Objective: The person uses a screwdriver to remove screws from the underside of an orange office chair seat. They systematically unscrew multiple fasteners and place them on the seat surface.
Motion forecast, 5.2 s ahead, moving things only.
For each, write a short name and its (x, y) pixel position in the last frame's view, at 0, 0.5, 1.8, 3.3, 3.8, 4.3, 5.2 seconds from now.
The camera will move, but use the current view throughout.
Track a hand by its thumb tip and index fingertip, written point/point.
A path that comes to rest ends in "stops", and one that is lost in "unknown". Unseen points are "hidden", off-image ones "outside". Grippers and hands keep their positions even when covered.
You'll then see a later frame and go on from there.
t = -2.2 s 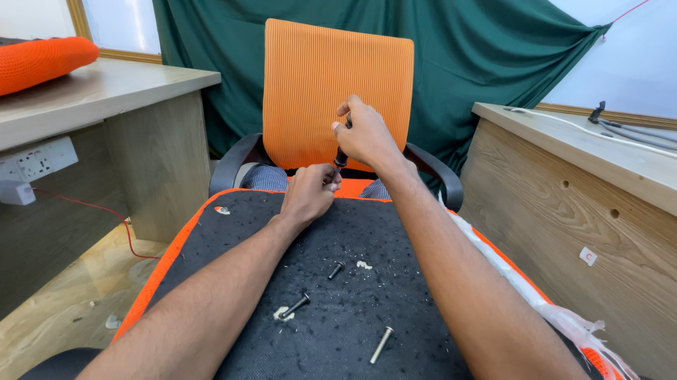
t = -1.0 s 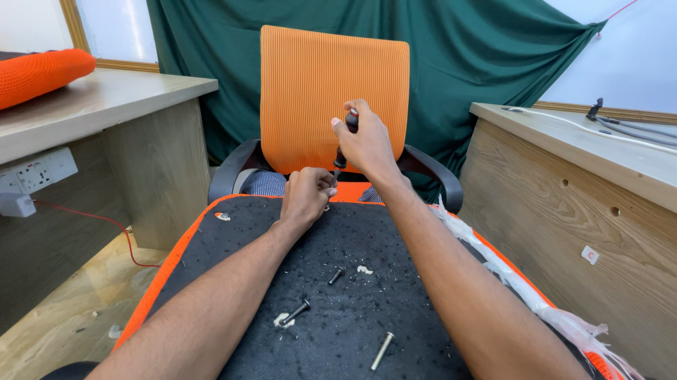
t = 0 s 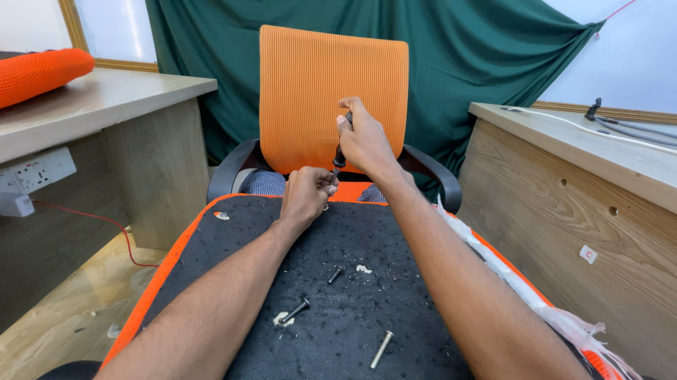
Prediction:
right hand: (340, 119)/(344, 105) (343, 112)/(349, 94) (332, 115)/(337, 107) (332, 118)/(344, 113) (336, 111)/(347, 112) (341, 111)/(354, 109) (332, 106)/(340, 92)

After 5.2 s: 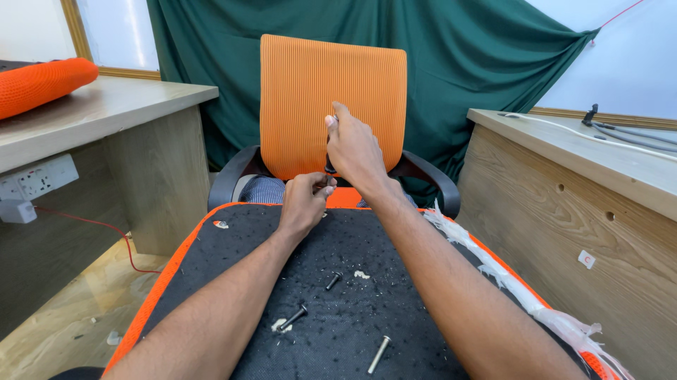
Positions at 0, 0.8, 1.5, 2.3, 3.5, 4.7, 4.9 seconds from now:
left hand: (331, 188)/(331, 183) (329, 192)/(323, 185) (332, 192)/(328, 191) (329, 194)/(328, 194) (317, 213)/(320, 208) stops
right hand: (330, 116)/(337, 103) (329, 117)/(337, 114) (338, 123)/(350, 118) (338, 141)/(334, 135) (336, 134)/(351, 137) (336, 137)/(341, 128) (332, 133)/(351, 133)

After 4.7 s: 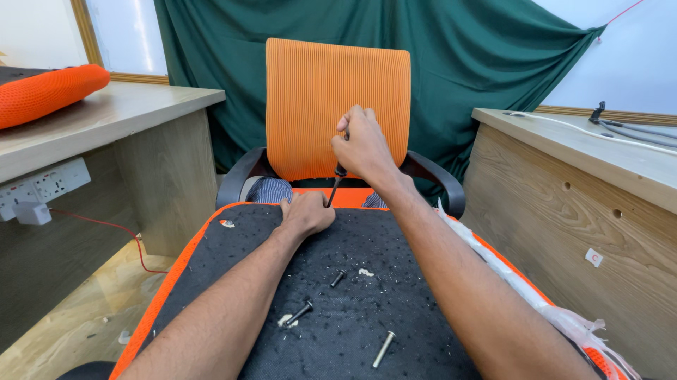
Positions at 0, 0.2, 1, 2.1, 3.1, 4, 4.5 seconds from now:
right hand: (342, 137)/(346, 128) (338, 133)/(357, 133) (335, 138)/(349, 127) (339, 138)/(347, 136) (336, 142)/(338, 133) (326, 141)/(348, 128) (331, 151)/(340, 134)

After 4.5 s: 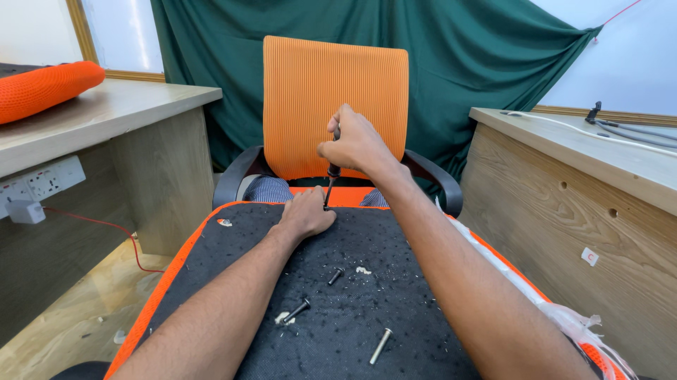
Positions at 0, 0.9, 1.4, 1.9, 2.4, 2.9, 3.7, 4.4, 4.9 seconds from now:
right hand: (328, 148)/(338, 131) (334, 141)/(347, 131) (339, 137)/(338, 132) (340, 132)/(344, 131) (336, 135)/(346, 131) (322, 133)/(338, 125) (329, 134)/(332, 125) (334, 136)/(341, 128) (351, 132)/(344, 127)

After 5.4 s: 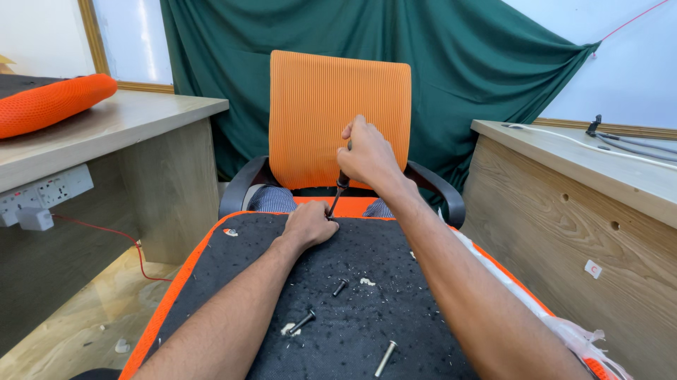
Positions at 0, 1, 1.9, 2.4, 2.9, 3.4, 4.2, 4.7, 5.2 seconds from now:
left hand: (331, 225)/(327, 219) (322, 221)/(328, 216) (324, 222)/(333, 219) (324, 221)/(329, 219) (324, 221)/(328, 217) (322, 222)/(332, 217) (321, 220)/(328, 213) (335, 225)/(328, 215) (341, 210)/(335, 206)
right hand: (344, 149)/(350, 135) (343, 148)/(371, 138) (343, 156)/(340, 152) (346, 164)/(347, 155) (332, 148)/(356, 154) (341, 153)/(361, 139) (342, 155)/(363, 146) (343, 156)/(363, 140) (341, 137)/(352, 126)

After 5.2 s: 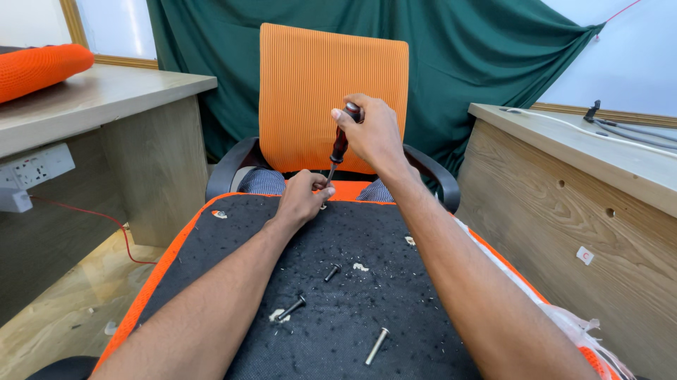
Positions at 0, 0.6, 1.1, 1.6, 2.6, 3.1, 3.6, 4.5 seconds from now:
black and red screwdriver: (338, 152) (344, 153) (340, 152) (337, 153) (341, 159) (361, 157) (368, 172) (346, 164)
short dark screw: (324, 198) (324, 201) (324, 199) (323, 200) (319, 194) (318, 194) (342, 226) (374, 240)
left hand: (333, 191)/(328, 187) (335, 185)/(330, 179) (333, 180)/(332, 172) (333, 181)/(327, 177) (328, 198)/(323, 188) (326, 193)/(318, 188) (339, 204)/(344, 214) (277, 197)/(282, 196)
right hand: (335, 114)/(347, 102) (347, 105)/(359, 91) (348, 110)/(354, 108) (335, 110)/(338, 101) (339, 117)/(346, 120) (361, 109)/(372, 116) (362, 137)/(377, 127) (331, 123)/(350, 135)

